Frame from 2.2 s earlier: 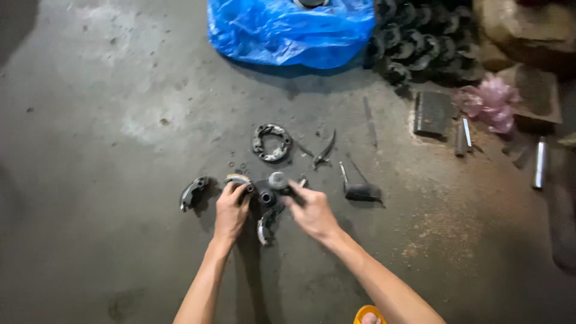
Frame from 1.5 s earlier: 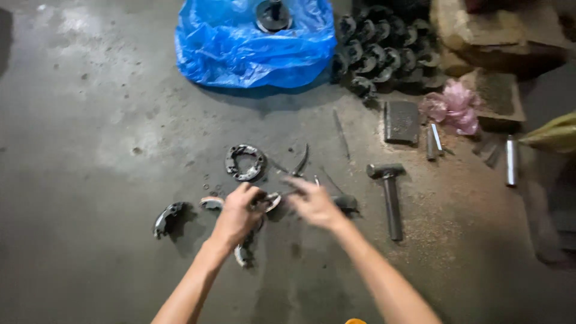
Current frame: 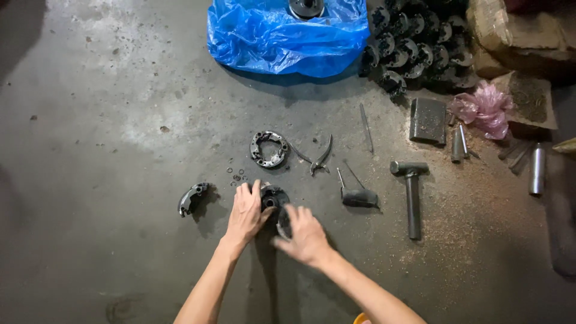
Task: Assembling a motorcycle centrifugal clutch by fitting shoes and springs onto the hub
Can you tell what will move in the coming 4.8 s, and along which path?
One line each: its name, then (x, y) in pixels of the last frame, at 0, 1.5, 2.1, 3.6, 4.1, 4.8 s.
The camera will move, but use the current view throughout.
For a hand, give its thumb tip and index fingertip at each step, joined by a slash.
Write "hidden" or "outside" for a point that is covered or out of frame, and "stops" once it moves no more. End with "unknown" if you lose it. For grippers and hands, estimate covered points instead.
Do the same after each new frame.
left hand: (271, 210)/(258, 182) (267, 232)/(254, 182) (271, 204)/(266, 179) (280, 226)/(257, 192) stops
right hand: (276, 244)/(287, 208) (307, 206)/(303, 184) (288, 205)/(284, 183) (290, 194)/(304, 184) (291, 170)/(292, 165) (287, 192)/(283, 186)

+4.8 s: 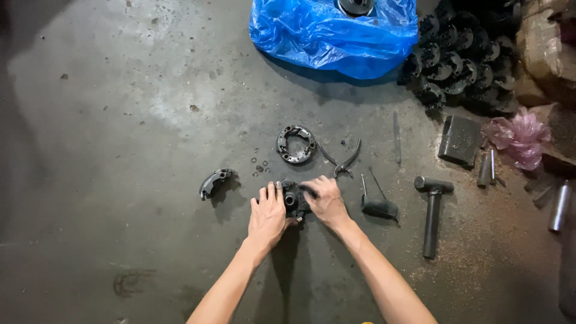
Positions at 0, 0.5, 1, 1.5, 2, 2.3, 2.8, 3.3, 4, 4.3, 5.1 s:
left hand: (295, 223)/(278, 185) (294, 222)/(277, 184) (295, 221)/(277, 184) (295, 221)/(278, 183) (281, 227)/(257, 202) (295, 214)/(266, 180) (293, 224)/(279, 182) (290, 222)/(278, 183) (288, 220)/(277, 179) (289, 221)/(276, 180) (289, 224)/(272, 183)
right hand: (304, 192)/(300, 186) (299, 195)/(305, 191) (299, 192)/(302, 189) (318, 199)/(313, 176) (314, 218)/(311, 202) (307, 197)/(309, 186) (334, 161)/(337, 155) (314, 167)/(311, 160) (299, 194)/(304, 194) (326, 190)/(324, 179) (313, 227)/(307, 221)

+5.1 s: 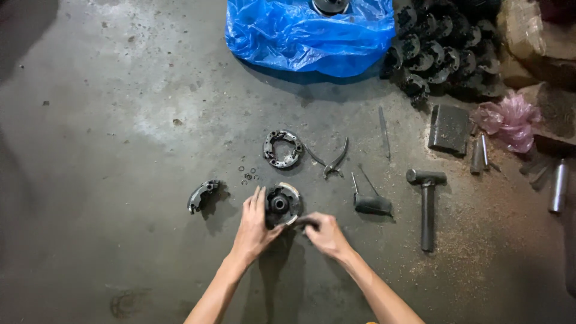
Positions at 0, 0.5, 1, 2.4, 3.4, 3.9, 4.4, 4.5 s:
clutch hub with shoes: (280, 204) (281, 200) (283, 203) (288, 201) (287, 205) (293, 206) (284, 199) (284, 199)
left hand: (282, 229)/(263, 188) (292, 222)/(266, 190) (290, 230)/(265, 190) (251, 176)/(252, 164) (277, 217)/(277, 211) (281, 219)/(277, 215) (274, 215)/(266, 213) (269, 213)/(261, 210)
right hand: (307, 230)/(301, 224) (305, 191)/(316, 191) (303, 193)/(299, 180) (300, 186)/(298, 182) (279, 179)/(281, 174) (258, 183)/(263, 177) (300, 200)/(297, 195) (302, 207)/(302, 202)

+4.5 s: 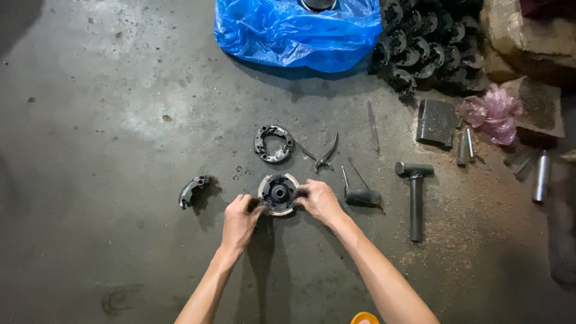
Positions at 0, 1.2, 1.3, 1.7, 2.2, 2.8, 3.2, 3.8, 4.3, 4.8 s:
clutch hub with shoes: (279, 193) (282, 189) (282, 189) (282, 189) (282, 189) (282, 189) (282, 189) (282, 189) (283, 195) (287, 209)
metal circlip pliers: (320, 157) (335, 153) (357, 141) (308, 172) (283, 193) (283, 195) (289, 196) (294, 188) (306, 177) (311, 185)
small black circlip: hidden (248, 171) (250, 172) (265, 173) (267, 178) (270, 183) (274, 190) (280, 192) (270, 182) (281, 186)
left hand: (264, 208)/(256, 205) (244, 174)/(242, 170) (247, 178)/(246, 172) (266, 178)/(263, 172) (268, 183)/(266, 181) (273, 186)/(272, 186) (275, 194)/(275, 193) (278, 197)/(279, 194) (269, 188)/(269, 187) (279, 186)/(280, 189)
right hand: (297, 201)/(297, 197) (334, 166)/(340, 158) (348, 152)/(357, 146) (300, 167)/(294, 182) (279, 197)/(285, 211) (285, 196)/(289, 220) (279, 198)/(282, 199) (286, 191)/(288, 200) (304, 185)/(306, 191) (310, 197)/(310, 197)

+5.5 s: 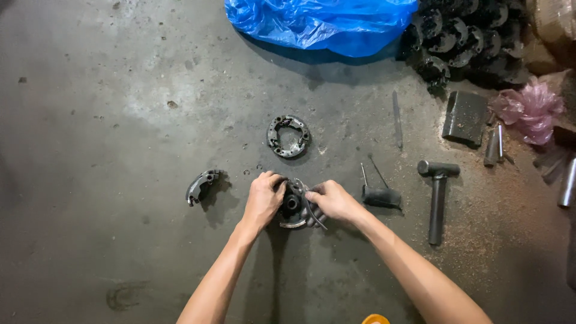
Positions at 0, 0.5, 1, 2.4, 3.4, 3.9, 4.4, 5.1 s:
clutch hub with shoes: (292, 203) (290, 204) (291, 205) (292, 203) (290, 203) (288, 201) (287, 196) (299, 179)
metal circlip pliers: (308, 202) (306, 201) (309, 201) (312, 195) (309, 190) (303, 160) (296, 164) (315, 166)
left hand: (286, 185)/(287, 183) (287, 186)/(286, 186) (288, 187)/(284, 191) (287, 194)/(291, 185) (288, 190)/(290, 184) (291, 224)/(271, 182) (286, 218)/(269, 181) (234, 164)/(237, 162)
right hand: (305, 195)/(304, 201) (301, 196)/(305, 201) (304, 194)/(313, 193) (301, 196)/(314, 195) (307, 189)/(316, 194) (306, 160)/(308, 176) (298, 164)/(299, 172) (307, 171)/(304, 179)

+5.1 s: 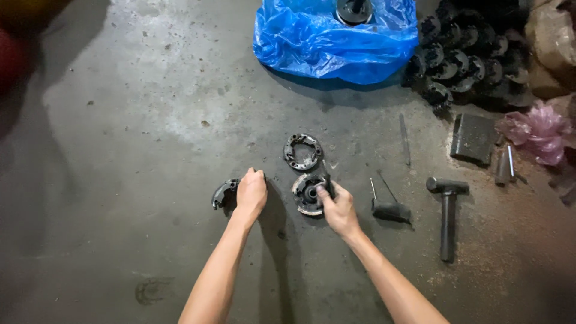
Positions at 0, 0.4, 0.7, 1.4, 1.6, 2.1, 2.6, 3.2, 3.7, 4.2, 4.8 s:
clutch hub with shoes: (311, 193) (311, 193) (311, 193) (311, 193) (311, 193) (311, 193) (309, 198) (305, 204) (305, 204) (308, 207) (312, 209)
metal circlip pliers: (328, 184) (300, 194) (294, 200) (297, 204) (297, 203) (301, 206) (333, 201) (311, 217) (322, 205) (337, 203) (329, 205)
small black circlip: hidden (276, 177) (282, 183) (286, 190) (286, 191) (292, 192) (293, 203) (295, 214) (309, 204) (306, 182) (310, 190)
left hand: (257, 183)/(260, 181) (276, 181)/(275, 177) (281, 188)/(280, 184) (285, 193)/(285, 192) (286, 194)/(285, 193) (291, 195)/(291, 195) (300, 197)/(297, 192) (294, 215)/(293, 217) (306, 208)/(307, 206) (304, 184)/(304, 185) (307, 196)/(310, 188)
right hand: (320, 188)/(318, 195) (302, 198)/(300, 214) (294, 203)/(299, 221) (295, 206)/(300, 219) (296, 206)/(302, 219) (299, 209)/(304, 224) (330, 206)/(328, 213) (306, 214)/(308, 223) (314, 209)/(315, 215) (339, 200)/(330, 212) (329, 198)/(328, 205)

